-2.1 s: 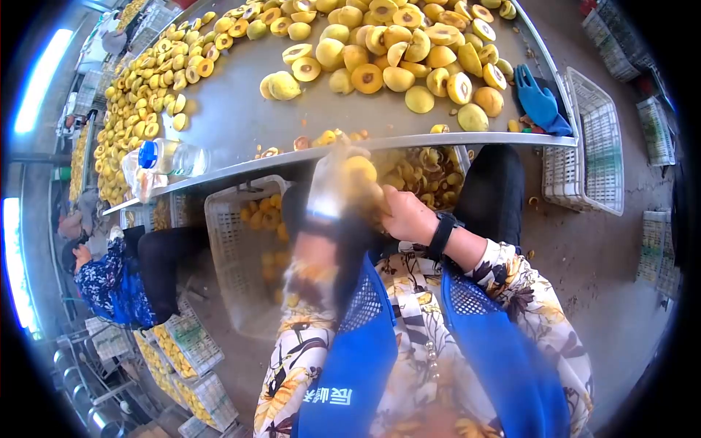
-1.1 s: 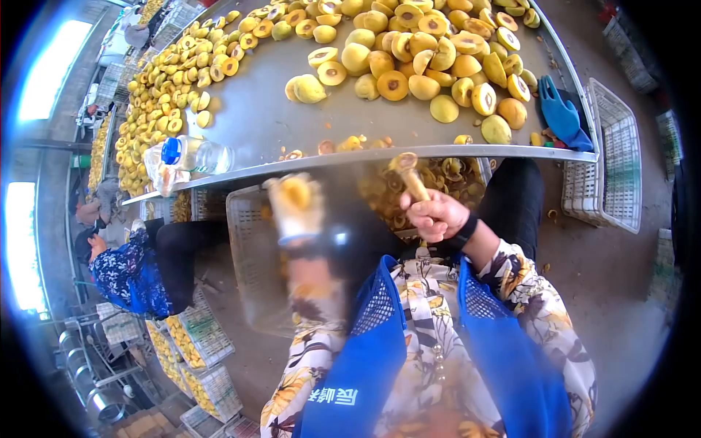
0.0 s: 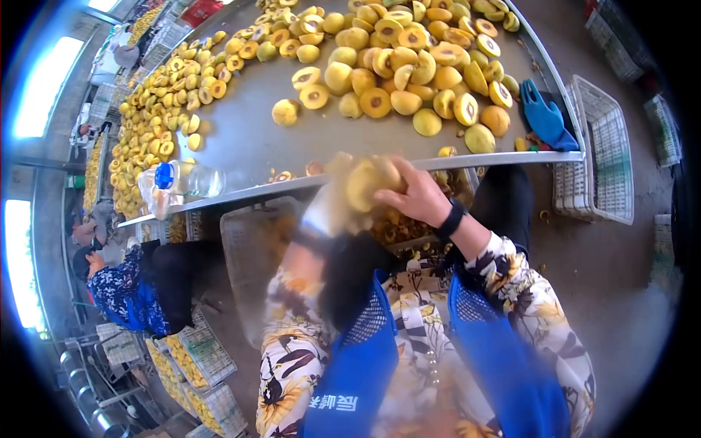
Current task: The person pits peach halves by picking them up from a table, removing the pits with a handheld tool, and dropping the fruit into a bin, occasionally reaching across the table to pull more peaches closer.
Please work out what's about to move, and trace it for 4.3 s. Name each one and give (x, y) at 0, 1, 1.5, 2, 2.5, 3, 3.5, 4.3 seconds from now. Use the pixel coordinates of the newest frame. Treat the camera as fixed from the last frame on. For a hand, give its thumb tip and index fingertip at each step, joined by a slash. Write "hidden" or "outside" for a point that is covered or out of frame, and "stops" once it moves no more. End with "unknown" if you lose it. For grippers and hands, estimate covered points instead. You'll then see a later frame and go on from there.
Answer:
wooden-handled pitting tool: (388, 175) (396, 206) (394, 215) (387, 227) (387, 215) (384, 220) (390, 230) (406, 216)
yellow peach half: (366, 184) (375, 211) (383, 215) (386, 217) (399, 204) (402, 213) (413, 224) hidden
left hand: (349, 158)/(372, 175) (345, 186)/(365, 169) (375, 192)/(366, 178) (348, 173)/(373, 172) (358, 168)/(376, 170) (366, 174)/(378, 173) (372, 180)/(390, 191) (275, 188)/(265, 185)
right hand: (382, 191)/(387, 160) (389, 213)/(397, 208) (397, 235)/(407, 224) (383, 243)/(377, 232) (386, 242)/(377, 226) (389, 246)/(381, 234) (379, 254)/(386, 253) (403, 236)/(405, 230)

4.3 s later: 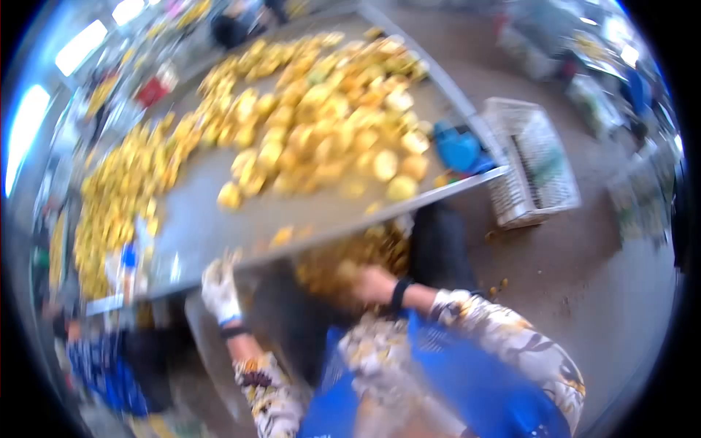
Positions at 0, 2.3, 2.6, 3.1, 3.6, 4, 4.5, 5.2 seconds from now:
wooden-handled pitting tool: (349, 273) (334, 264) (351, 236) (365, 227) (357, 232) (353, 246) (347, 261) (342, 263)
yellow peach half: (285, 184) (316, 246) (332, 257) (340, 233) (339, 239) (344, 242) (330, 246) (330, 241)
left hand: (229, 266)/(221, 264) (314, 237)/(319, 233) (306, 215)/(341, 229) (332, 224)/(340, 214) (343, 234)/(349, 225) (333, 241)/(342, 229) (323, 239)/(325, 230) (315, 237)/(322, 231)
right hand: (351, 291)/(353, 285) (341, 286)/(339, 278) (351, 253)/(357, 233) (363, 243)/(372, 233) (363, 250)/(373, 245) (363, 274)/(366, 274) (355, 276)/(362, 266) (344, 283)/(344, 274)

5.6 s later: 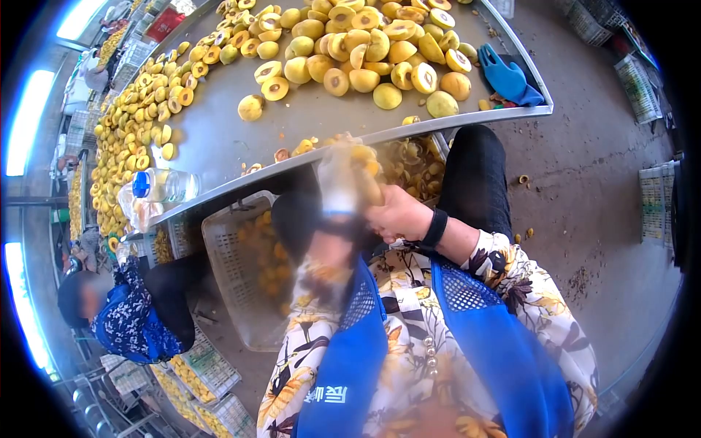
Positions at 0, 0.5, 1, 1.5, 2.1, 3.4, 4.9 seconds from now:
wooden-handled pitting tool: (372, 192) (346, 212) (365, 194) (373, 150) (356, 146) (371, 197) (374, 186)
yellow peach half: (364, 162) (330, 184) hidden hidden hidden hidden hidden
yellow peach half: (251, 107) (251, 107) (251, 107) (271, 112) (349, 169) (355, 178) (241, 216)
left hand: (346, 141)/(355, 146) (299, 169)/(324, 169) (217, 147)/(202, 143) (263, 100)/(267, 99) (321, 151)/(342, 148) (360, 165)/(361, 157) (229, 199)/(233, 200)
right hand: (367, 214)/(364, 213) (349, 237)/(350, 234) (370, 212)/(373, 212) (368, 165)/(369, 148) (356, 160)/(355, 149) (378, 212)/(378, 207) (370, 209)/(372, 211)

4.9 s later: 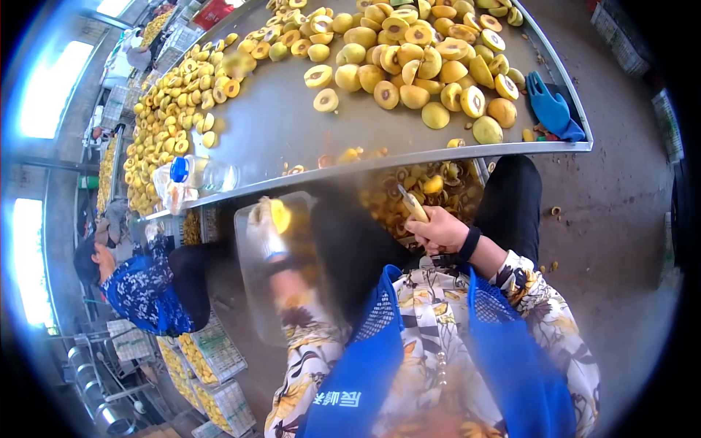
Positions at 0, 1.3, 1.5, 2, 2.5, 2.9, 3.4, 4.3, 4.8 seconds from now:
wooden-handled pitting tool: (414, 206) (407, 162) (414, 173) (410, 194) (405, 207) (401, 205) (398, 210) (394, 217) (406, 185)
yellow peach half: (325, 101) (387, 183) (383, 175) (392, 172) (393, 185) (393, 182) (393, 181) (393, 187) (350, 204)
left hand: (269, 198)/(272, 199) (358, 164)/(388, 162) (354, 158)/(381, 155) (380, 169)/(383, 158) (385, 167)/(398, 171) (385, 166)/(387, 164) (377, 161)/(388, 160) (378, 158)/(394, 167) (320, 180)/(352, 183)
right hand: (408, 228)/(409, 230) (401, 177)/(408, 164) (408, 188)/(419, 180) (411, 216)/(423, 206) (412, 224)/(419, 212) (404, 228)/(411, 215) (398, 227)/(402, 221) (388, 241)/(385, 236) (409, 204)/(412, 186)

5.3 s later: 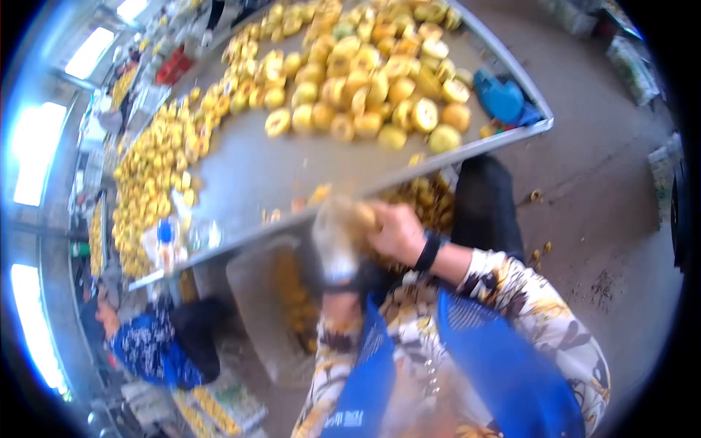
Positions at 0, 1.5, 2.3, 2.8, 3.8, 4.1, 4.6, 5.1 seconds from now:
wooden-handled pitting tool: (367, 216) (408, 190) (438, 170) (386, 184) (370, 240) (363, 246) (376, 219) (427, 189)
yellow peach half: (348, 219) (287, 262) hidden hidden hidden hidden hidden hidden
yellow peach half: (343, 126) (343, 126) (349, 123) (352, 202) (359, 215) (337, 221) hidden hidden
left hand: (328, 210)/(343, 200) (278, 253)/(275, 248) (361, 143)/(350, 124) (343, 215)/(344, 188) (341, 203)/(348, 201) (306, 212)/(330, 208) (283, 183)/(274, 181) (373, 131)/(366, 120)
right hand: (366, 229)/(359, 206) (413, 203)/(420, 194) (424, 180)/(432, 175) (365, 205)/(366, 194) (369, 258)/(373, 255) (369, 260)/(368, 266) (380, 235)/(390, 229) (416, 201)/(425, 192)

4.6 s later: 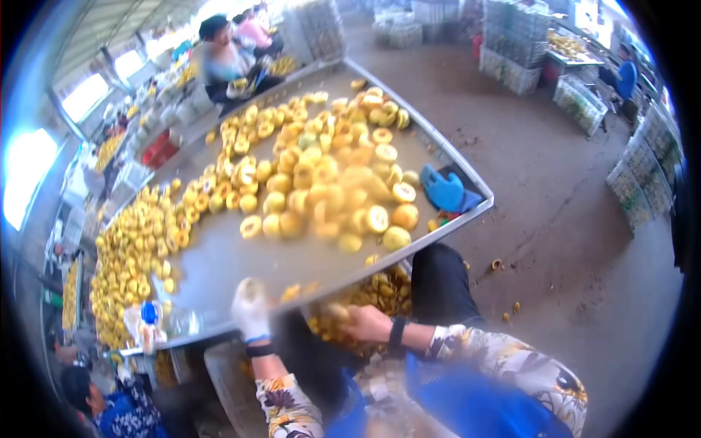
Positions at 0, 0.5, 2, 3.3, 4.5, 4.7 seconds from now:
wooden-handled pitting tool: (338, 313) (379, 285) (343, 310) (341, 325) stops
yellow peach half: (326, 229) (326, 238) (326, 306) (335, 306) (323, 306) (326, 311)
left hand: (258, 284)/(250, 282) (331, 240)/(326, 229) (310, 304)/(315, 294) (317, 293)/(328, 290) (309, 301)/(308, 295) (316, 308)/(310, 300)
right hand: (343, 326)/(352, 320) (369, 296)/(378, 287) (348, 324)/(358, 316) (337, 341)/(336, 336) (344, 335)/(349, 327) (350, 342)/(355, 331)

